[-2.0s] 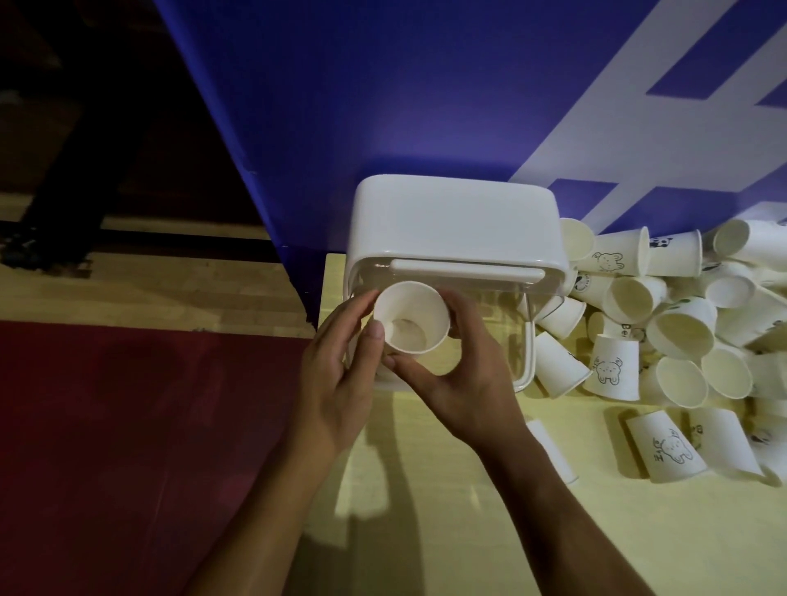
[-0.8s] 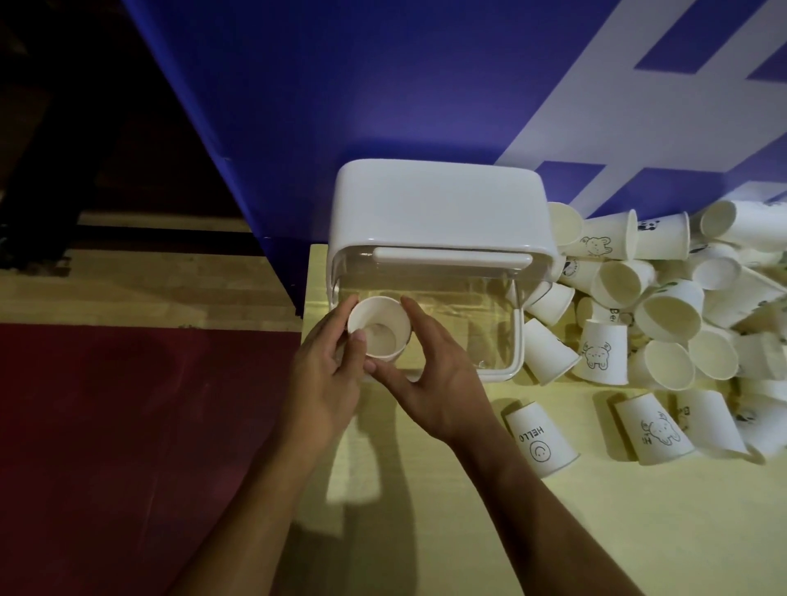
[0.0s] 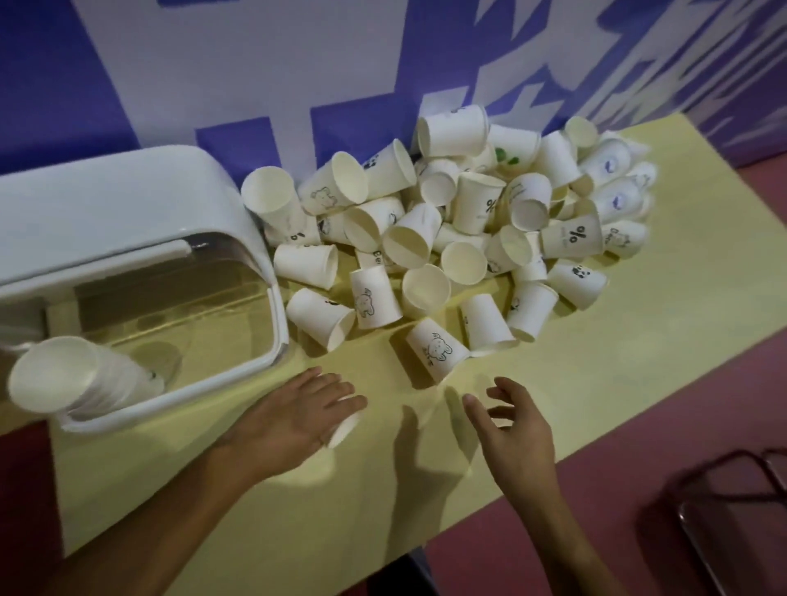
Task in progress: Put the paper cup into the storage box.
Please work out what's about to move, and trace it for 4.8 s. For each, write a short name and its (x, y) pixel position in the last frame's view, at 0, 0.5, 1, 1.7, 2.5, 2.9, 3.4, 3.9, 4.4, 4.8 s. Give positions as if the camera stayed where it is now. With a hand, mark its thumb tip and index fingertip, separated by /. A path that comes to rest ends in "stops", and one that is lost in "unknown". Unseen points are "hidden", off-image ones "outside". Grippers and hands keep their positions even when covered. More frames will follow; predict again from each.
paper cup with HELLO smiley: (341, 426) (349, 356) (183, 418) outside (8, 381) (8, 384) hidden hidden hidden hidden
paper cup with deer drawing: (437, 349) (435, 347) (415, 379) (79, 421) (90, 403) (70, 386) outside (48, 373) (60, 373) (51, 373)
left hand: (316, 445)/(363, 402) (362, 360)/(323, 314) (168, 395)/(185, 355) outside (72, 403)/(2, 349) (70, 402)/(4, 346) outside outside/(9, 348) outside/(17, 350) (35, 451)/(46, 395)
right hand: (467, 397)/(491, 377) (429, 355)/(444, 370) (417, 362)/(437, 341) outside/(94, 364) (7, 475)/(108, 350) outside/(71, 334) outside outside/(42, 335) (13, 441)/(69, 320) (173, 444)/(225, 349)

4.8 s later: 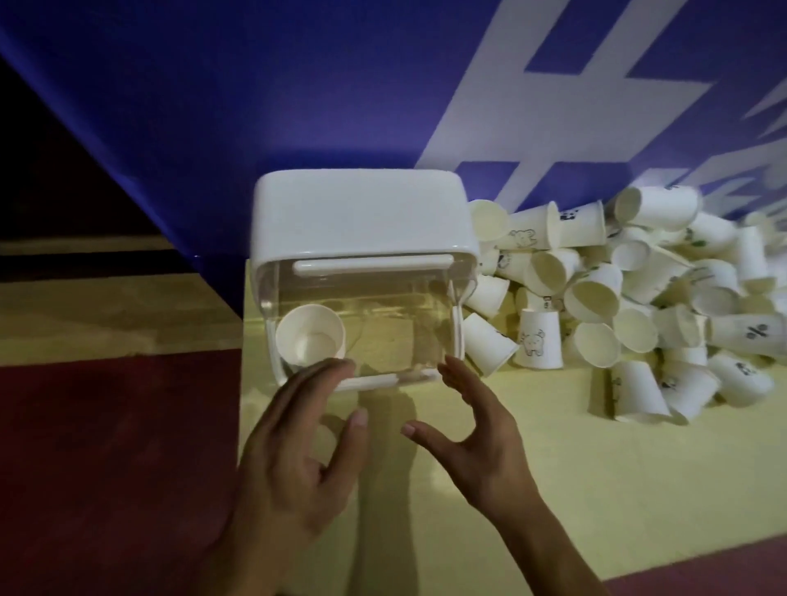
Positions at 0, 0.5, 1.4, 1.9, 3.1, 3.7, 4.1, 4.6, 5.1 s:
paper cup with dark cartoon print: (488, 343) (497, 354) (575, 381) (447, 402) (300, 334) (292, 339) hidden hidden hidden
paper cup with Deer lettering: (638, 391) (638, 391) (653, 395) (657, 427) (399, 392) (337, 313) (299, 318) (304, 336) (302, 336)
left hand: (356, 409)/(350, 362) (475, 371)/(512, 338) (596, 395)/(559, 341) (461, 417)/(425, 353) (329, 363)/(280, 300) (289, 338)/(264, 292) (237, 310)/(266, 290) (266, 328)/(281, 306) (263, 334)/(284, 330)
right hand: (401, 430)/(443, 356) (642, 486)/(659, 447) (636, 394)/(666, 408) (662, 416)/(687, 392) (380, 443)/(421, 351) (306, 353)/(363, 261) (265, 366)/(316, 282) (275, 378)/(318, 301) (280, 388)/(347, 297)

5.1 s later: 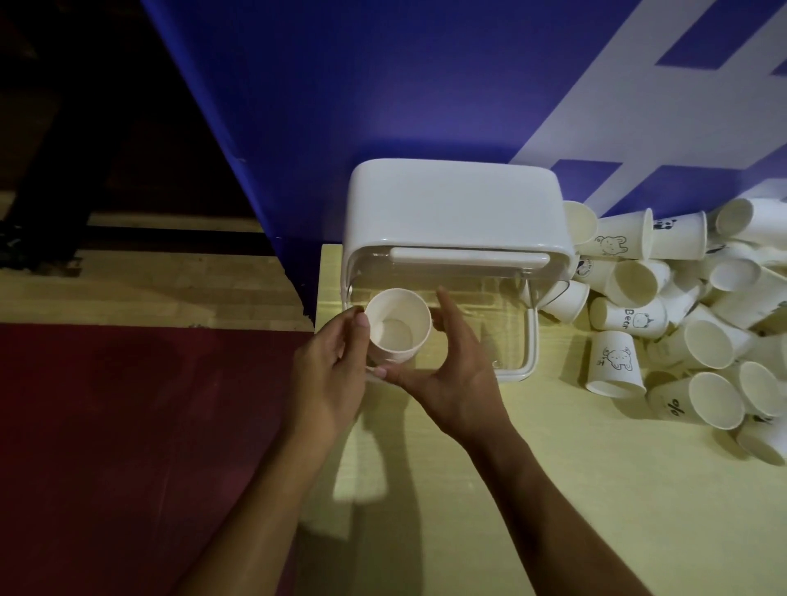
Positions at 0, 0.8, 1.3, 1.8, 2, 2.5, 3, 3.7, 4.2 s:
paper cup with Deer lettering: (398, 322) (403, 274) (402, 266) stops
stack of nested paper cups: (396, 338) (403, 290) (397, 288) stops
paper cup with antlered animal drawing: (615, 364) (615, 364) (615, 364) (610, 367) (587, 373) (585, 382) (481, 383) (394, 334) (399, 343)
paper cup with percent sign: (697, 401) (697, 401) (697, 401) (697, 401) (697, 401) (706, 400) (705, 409) (525, 375) (498, 358)
left hand: (359, 317)/(377, 315) (376, 265)/(398, 289) (394, 306)/(398, 302) (595, 368)/(664, 357) (583, 364)/(629, 367) (667, 427)/(620, 358) (537, 390)/(486, 349) (418, 361)/(387, 314) (422, 363)/(389, 317)
right hand: (374, 370)/(436, 289) (386, 299)/(414, 288) (417, 325)/(458, 294) (710, 497)/(722, 478) (747, 512)/(755, 495) (702, 403)/(736, 401) (683, 407)/(729, 403) (522, 400)/(551, 355) (484, 381)/(521, 335)

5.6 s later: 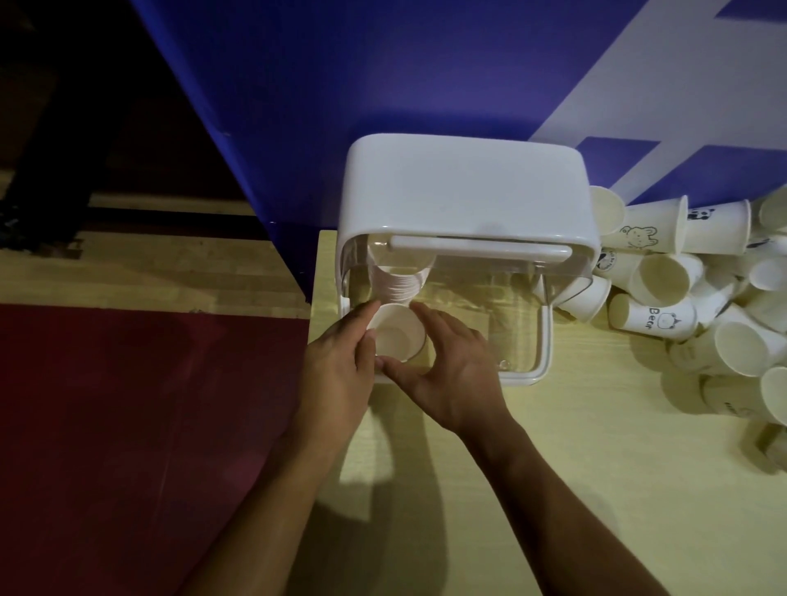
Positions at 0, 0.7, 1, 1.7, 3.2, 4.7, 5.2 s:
white paper cup with small print: (584, 296) (584, 296) (575, 278) (614, 313) (390, 328) hidden hidden
white paper cup: (750, 394) (750, 394) (750, 394) (739, 392) (519, 416) (401, 325) (398, 331)
left hand: (368, 331)/(377, 299) (652, 388)/(666, 343) (588, 327)/(619, 283) (618, 343)/(622, 296) (423, 356)/(378, 294) (359, 322)/(374, 300) (367, 328)/(373, 301)
right hand: (379, 358)/(411, 305) (607, 456)/(614, 421) outside (765, 411)/outside (502, 461)/(546, 385) (370, 360)/(415, 297) (368, 365)/(416, 299)

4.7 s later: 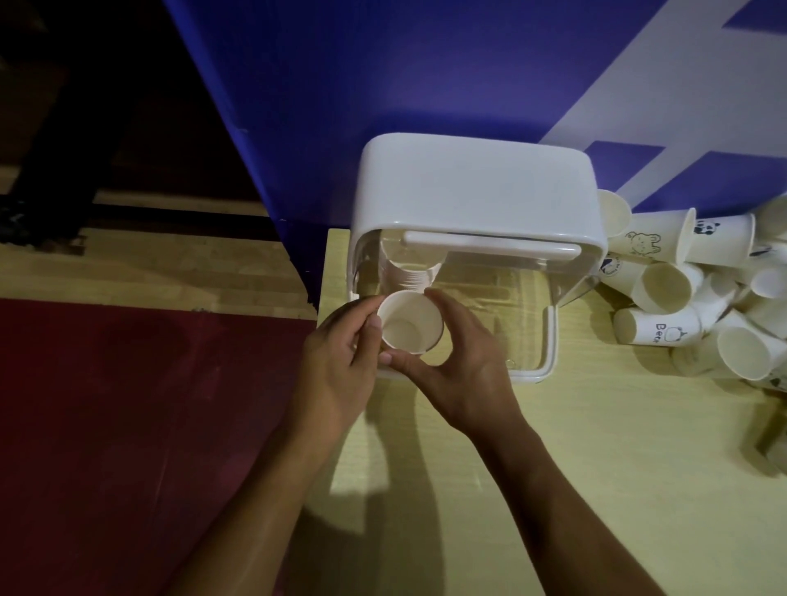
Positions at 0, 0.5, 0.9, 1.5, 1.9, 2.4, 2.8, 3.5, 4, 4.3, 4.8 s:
white paper cup: (409, 322) (406, 328) (390, 334) (390, 334) (390, 334) (390, 334) (390, 334) hidden hidden hidden hidden
paper cup with green leaf print: (730, 351) (730, 351) (730, 351) (744, 356) (765, 366) (715, 399) (555, 406) (411, 315) (403, 331) (404, 328) hidden
paper cup with small dark logo: (777, 450) (777, 450) (777, 450) (777, 450) (764, 440) (761, 470) (655, 448) (514, 410) (509, 397) (485, 348) (411, 319)
left hand: (371, 316)/(385, 295) (377, 322)/(384, 297) (653, 351)/(641, 304) (770, 395)/(750, 317) outside/(763, 338) (772, 434)/(704, 356) (604, 442)/(541, 356) (445, 342)/(402, 280) (431, 359)/(395, 300) (401, 330)/(379, 291) (372, 307)/(385, 286)
right hand: (381, 353)/(425, 293) (379, 358)/(425, 296) (590, 424)/(599, 391) outside outside outside (673, 476)/(695, 434) (502, 440)/(527, 384) (494, 421)/(524, 371) (466, 383)/(501, 323) (385, 353)/(423, 297)

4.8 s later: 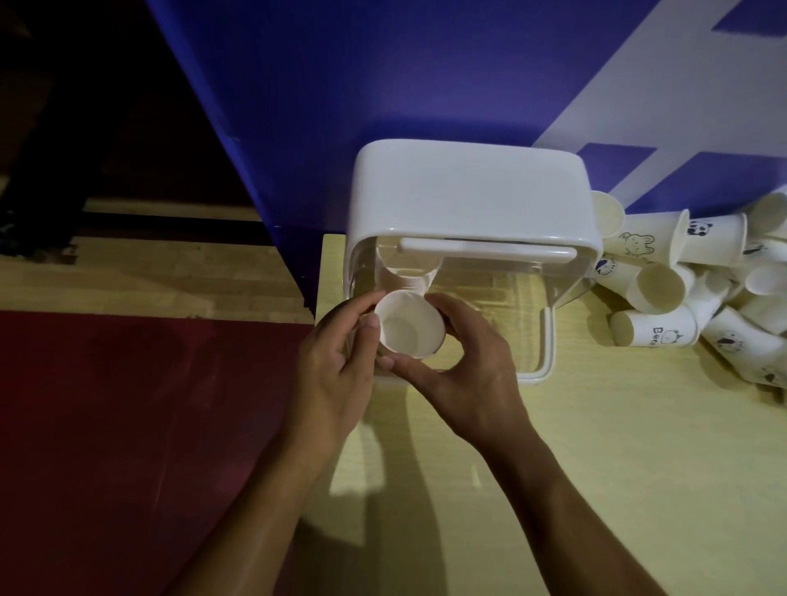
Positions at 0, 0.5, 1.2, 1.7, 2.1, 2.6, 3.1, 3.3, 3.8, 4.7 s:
paper cup with small dark logo: (408, 324) (402, 334) (381, 336) (381, 336) (381, 336) (381, 336) (381, 336) (381, 336) hidden hidden
paper cup with bear drawing: (652, 237) (652, 237) (652, 237) (663, 238) (662, 245) (740, 329) (634, 408) (513, 414) (402, 326) (405, 334)
white paper cup: outside outside outside outside outside outside (748, 426) (649, 422) (529, 408) (484, 337)
left hand: (369, 314)/(381, 293) (375, 330)/(376, 309) (728, 348)/(714, 289) (684, 269)/(682, 215) (678, 276)/(688, 215) outside/(726, 293) (683, 453)/(634, 357) (553, 453)/(495, 361) (433, 351)/(380, 288) (392, 327)/(371, 290)
right hand: (383, 361)/(420, 303) (381, 369)/(421, 303) (744, 486)/(750, 458) outside outside outside (753, 460)/(751, 395) (642, 467)/(650, 390) (508, 450)/(535, 380) (452, 366)/(494, 305)

